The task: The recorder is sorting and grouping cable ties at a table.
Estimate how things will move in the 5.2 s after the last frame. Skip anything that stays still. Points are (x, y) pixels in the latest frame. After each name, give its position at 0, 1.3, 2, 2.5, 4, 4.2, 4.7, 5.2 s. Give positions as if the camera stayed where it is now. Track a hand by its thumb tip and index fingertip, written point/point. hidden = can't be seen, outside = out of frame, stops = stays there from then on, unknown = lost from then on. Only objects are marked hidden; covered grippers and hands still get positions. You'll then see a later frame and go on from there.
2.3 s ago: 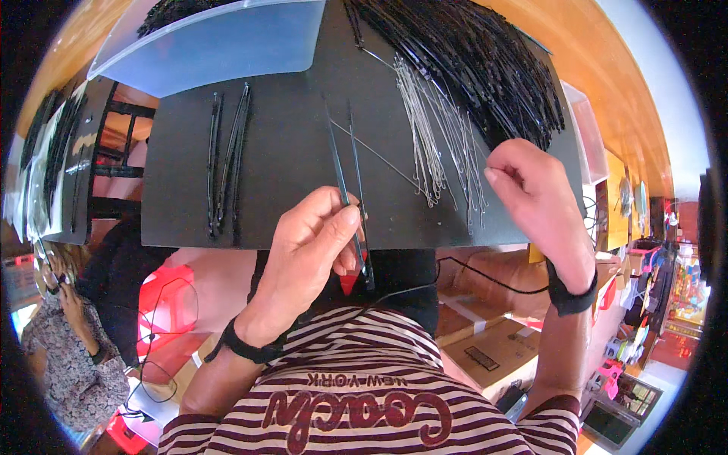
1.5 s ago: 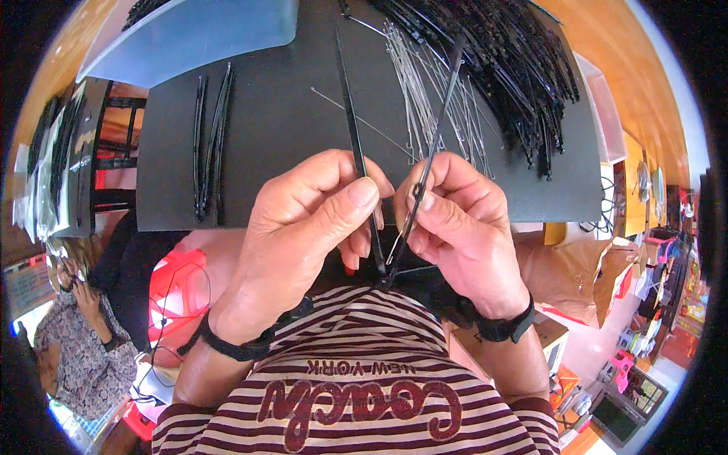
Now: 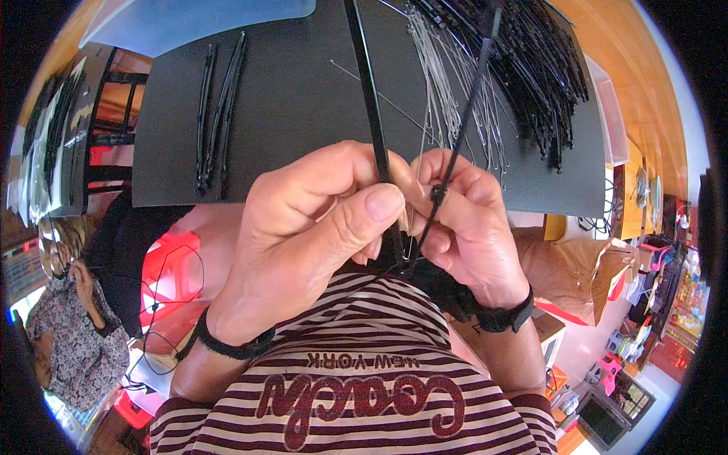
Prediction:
black hinged rib: (409, 154) (381, 144) (386, 165) (233, 139) (193, 147) stops
black hinged rib: hidden hidden hidden hidden hidden hidden (497, 82) (538, 125)
thin silver hooked wire: (421, 154) (447, 131) (439, 152) (260, 96) hidden hidden hidden hidden
left hand: (397, 189)/(403, 199) (383, 186)/(388, 167) (365, 202)/(372, 193) (236, 178)/(246, 130) (448, 217)/(454, 196) (454, 216)/(458, 199) (458, 227)/(455, 214) (440, 214)/(442, 205)
right hand: (418, 184)/(424, 185) (429, 149)/(427, 174) (407, 170)/(413, 180) (450, 152)/(453, 139) (510, 92)/(525, 110) (490, 96)/(511, 109) (485, 81)/(497, 88) (537, 124)/(540, 144)

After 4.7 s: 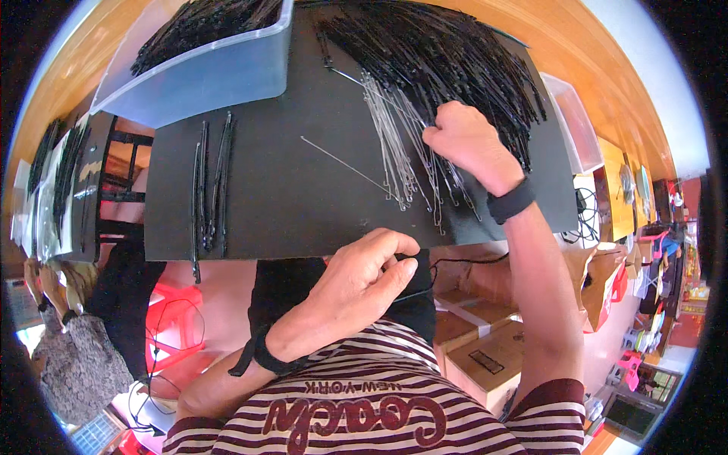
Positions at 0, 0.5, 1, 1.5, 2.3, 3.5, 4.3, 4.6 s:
black hinged rib: (446, 127) (476, 163) (348, 207) (325, 202) (318, 214) (329, 194) (349, 210) (349, 223)
thin silver hooked wire: (366, 88) (366, 88) (366, 88) (366, 88) (371, 90) (397, 166) (364, 208) (360, 211)
left hand: (412, 264)/(412, 254) (394, 255)/(399, 247) (336, 207)/(366, 212) (322, 208)/(357, 198) (326, 241)/(333, 244) (332, 210)/(344, 222) (336, 229)/(344, 246) (326, 244)/(339, 259)
right hand: (435, 129)/(448, 132) (473, 162)/(482, 178) (374, 238)/(389, 238) (343, 239)/(347, 241) (407, 102)/(405, 95) (374, 215)/(383, 222) (373, 251)/(369, 252) (365, 251)/(367, 254)

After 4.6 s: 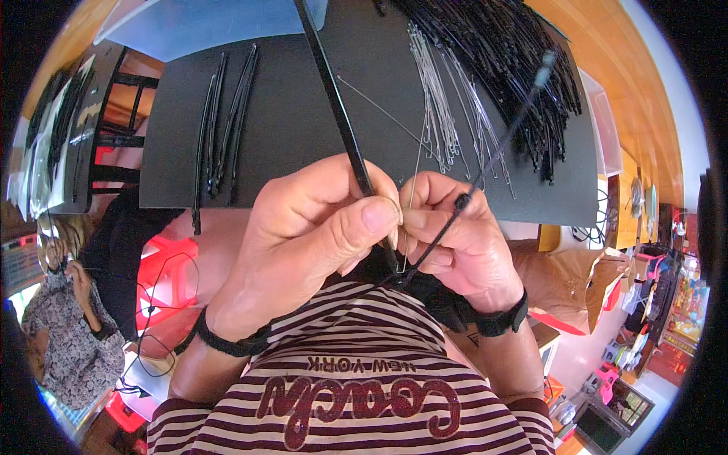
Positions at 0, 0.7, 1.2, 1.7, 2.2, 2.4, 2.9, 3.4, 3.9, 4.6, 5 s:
black hinged rib: (404, 176) (387, 169) (383, 167) (381, 159) (384, 175) (384, 177) (382, 183) (261, 154) (326, 165) (346, 175) (178, 142)
thin silver hooked wire: (417, 165) (431, 150) (425, 138) (439, 144) (428, 150) (427, 155) (425, 161) (285, 116) (365, 121) (390, 146) (190, 112)
left hand: (389, 197)/(388, 218) (391, 206)/(393, 214) (385, 191)/(390, 197) (384, 190)/(385, 188) (374, 203)/(373, 194) (376, 205)/(375, 196) (372, 202)/(371, 196) (268, 174)/(282, 142) (322, 186)/(328, 182) (333, 195)/(338, 185) (181, 158)/(182, 125)
right hand: (413, 213)/(413, 217) (424, 175)/(426, 191) (428, 167)/(420, 177) (430, 161)/(424, 173) (423, 170)/(416, 165) (416, 177)/(411, 167) (405, 174)/(409, 181) (389, 177)/(395, 152) (366, 137)/(367, 153) (387, 160)/(382, 168) (438, 164)/(430, 164)

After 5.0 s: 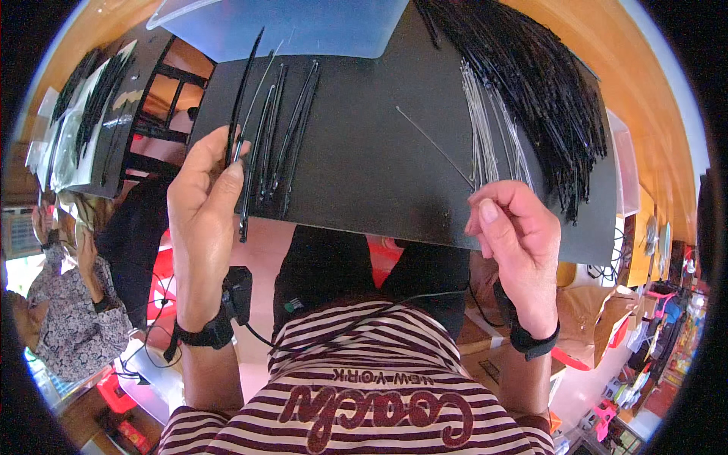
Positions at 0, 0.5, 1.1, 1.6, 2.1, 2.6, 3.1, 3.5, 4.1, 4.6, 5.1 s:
black hinged rib: (233, 148) (258, 128) (251, 138) stops
black hinged rib: hidden hidden (561, 146) (496, 226) (411, 192) (444, 225) (419, 226) (403, 211) (404, 213) (412, 218) (408, 211)
thin silver hooked wire: hidden hidden hidden hidden hidden hidden hidden (484, 139) (504, 133) (503, 124) (504, 130)
left hand: (238, 166)/(240, 132) (249, 177)/(245, 141) (357, 209)/(364, 183) (445, 215)/(447, 203) (428, 210)/(440, 206) (440, 234)/(445, 251) (423, 230)/(424, 238) (402, 225)/(405, 234) (400, 225)/(403, 235) (412, 232)/(410, 244) unknown
right hand: (485, 205)/(477, 204) (565, 125)/(570, 107) (564, 139)/(570, 147) (525, 251)/(544, 262) (427, 281)/(452, 276) (462, 198)/(463, 221) (480, 163)/(479, 174) (481, 136)/(497, 138) (508, 130)/(506, 143) (506, 130)/(507, 135) (506, 129)/(515, 140)

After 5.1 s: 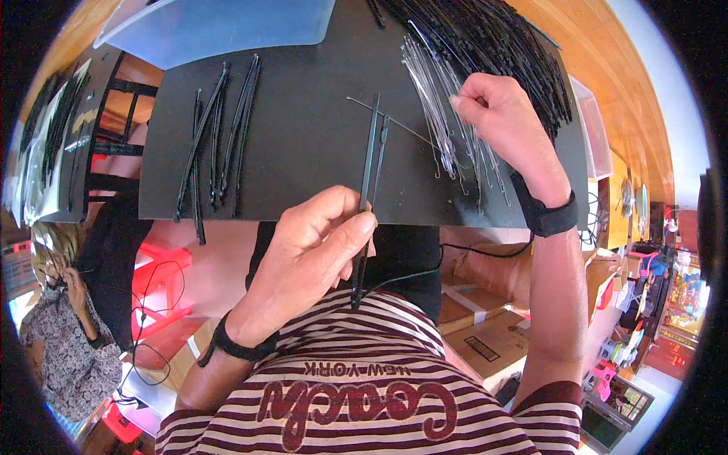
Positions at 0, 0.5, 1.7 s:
thin silver hooked wire: (457, 100) (442, 110) (389, 188)
right hand: (459, 99)/(470, 109) (434, 141)/(441, 150) (387, 210)/(391, 214)

